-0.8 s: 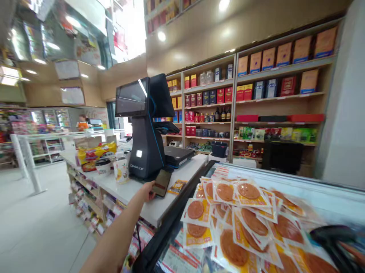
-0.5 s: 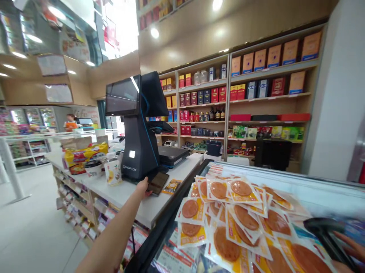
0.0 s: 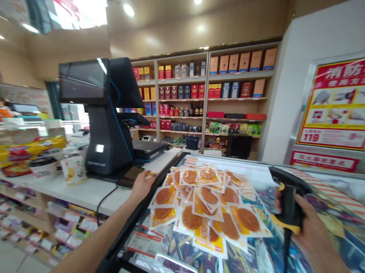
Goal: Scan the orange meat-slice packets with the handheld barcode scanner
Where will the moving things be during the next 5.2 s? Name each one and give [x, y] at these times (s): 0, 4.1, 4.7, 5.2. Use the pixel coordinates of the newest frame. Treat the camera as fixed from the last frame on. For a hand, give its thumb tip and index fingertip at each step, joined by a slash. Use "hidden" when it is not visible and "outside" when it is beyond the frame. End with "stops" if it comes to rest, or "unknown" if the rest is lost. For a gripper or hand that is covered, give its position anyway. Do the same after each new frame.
black and yellow barcode scanner: [288, 194] [215, 207] [256, 222] [222, 197]
orange meat-slice packet: hidden [276, 199] [294, 199] [323, 212]
left hand: [156, 178]/[153, 172] [221, 209]/[222, 214] [265, 227]/[262, 236] [231, 199]/[226, 207]
right hand: [297, 200]/[289, 193] [275, 201]/[268, 199] [307, 196]/[291, 193] unknown

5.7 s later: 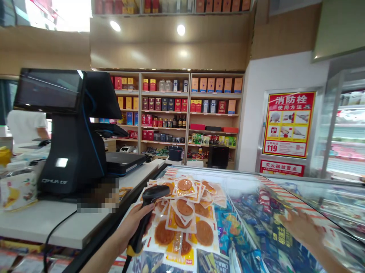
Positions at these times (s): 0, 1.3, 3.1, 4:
black and yellow barcode scanner: [149, 205] [200, 208] [144, 212] [177, 204]
orange meat-slice packet: [292, 220] [313, 229] stops
orange meat-slice packet: hidden [246, 194] [294, 221] [294, 221]
left hand: [156, 203]/[153, 211] [205, 209]/[201, 219] [150, 211]/[147, 220] [182, 204]/[177, 213]
right hand: [279, 213]/[278, 208] [255, 197]/[252, 196] [249, 208]/[246, 200] [226, 186]/[222, 186]

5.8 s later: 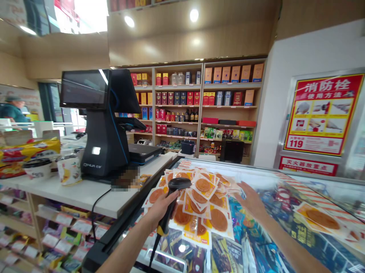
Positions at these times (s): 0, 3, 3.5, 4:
black and yellow barcode scanner: [174, 193] [216, 189] [196, 191] [187, 191]
left hand: [177, 191]/[176, 200] [221, 188]/[217, 198] [199, 187]/[197, 197] [189, 186]/[193, 196]

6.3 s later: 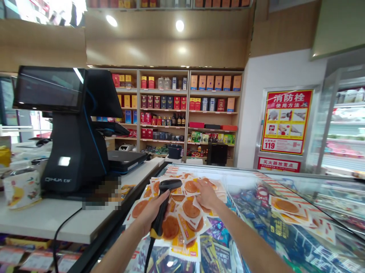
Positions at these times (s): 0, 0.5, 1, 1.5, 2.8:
black and yellow barcode scanner: [165, 196] [188, 198] [209, 198] [188, 193] [183, 196]
orange meat-slice packet: [193, 187] [223, 185] [251, 193] [280, 201] [282, 204]
left hand: [170, 191]/[170, 201] [192, 195]/[189, 205] [213, 195]/[212, 210] [192, 191]/[190, 203] [187, 192]/[185, 203]
right hand: [200, 197]/[194, 183] [226, 184]/[222, 186] unknown

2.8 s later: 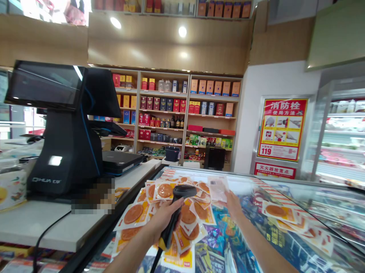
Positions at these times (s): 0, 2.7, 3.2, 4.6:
black and yellow barcode scanner: [179, 202] [198, 209] [198, 209] [165, 209]
orange meat-slice packet: [218, 189] [274, 215] [274, 215] hidden
orange meat-slice packet: hidden [229, 196] [236, 198] [272, 212]
left hand: [184, 198]/[181, 210] [200, 204]/[200, 219] [202, 204]/[200, 219] [169, 205]/[167, 217]
right hand: [225, 191]/[221, 189] [239, 202]/[235, 199] [245, 203]/[240, 199] [192, 214]/[195, 215]

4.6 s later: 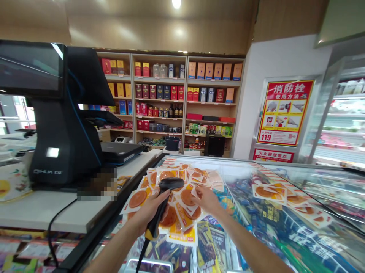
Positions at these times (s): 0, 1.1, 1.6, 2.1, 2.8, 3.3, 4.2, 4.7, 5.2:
black and yellow barcode scanner: [165, 193] [182, 193] [189, 194] [196, 192] [174, 193] [177, 191] [197, 187] [194, 186] [170, 187]
orange meat-slice packet: [189, 197] [221, 184] [232, 184] [244, 192] [263, 204] stops
orange meat-slice packet: hidden hidden hidden hidden [203, 195] [202, 190] [238, 184] [262, 184] [264, 191]
left hand: [169, 190]/[168, 201] [186, 190]/[184, 200] [193, 189]/[190, 199] [198, 189]/[196, 199] [177, 190]/[175, 198] [179, 188]/[177, 198] [200, 184]/[198, 195] [199, 182]/[195, 193] [173, 183]/[171, 196]
right hand: [193, 197]/[195, 198] [228, 194]/[226, 192] [237, 186]/[235, 180] unknown

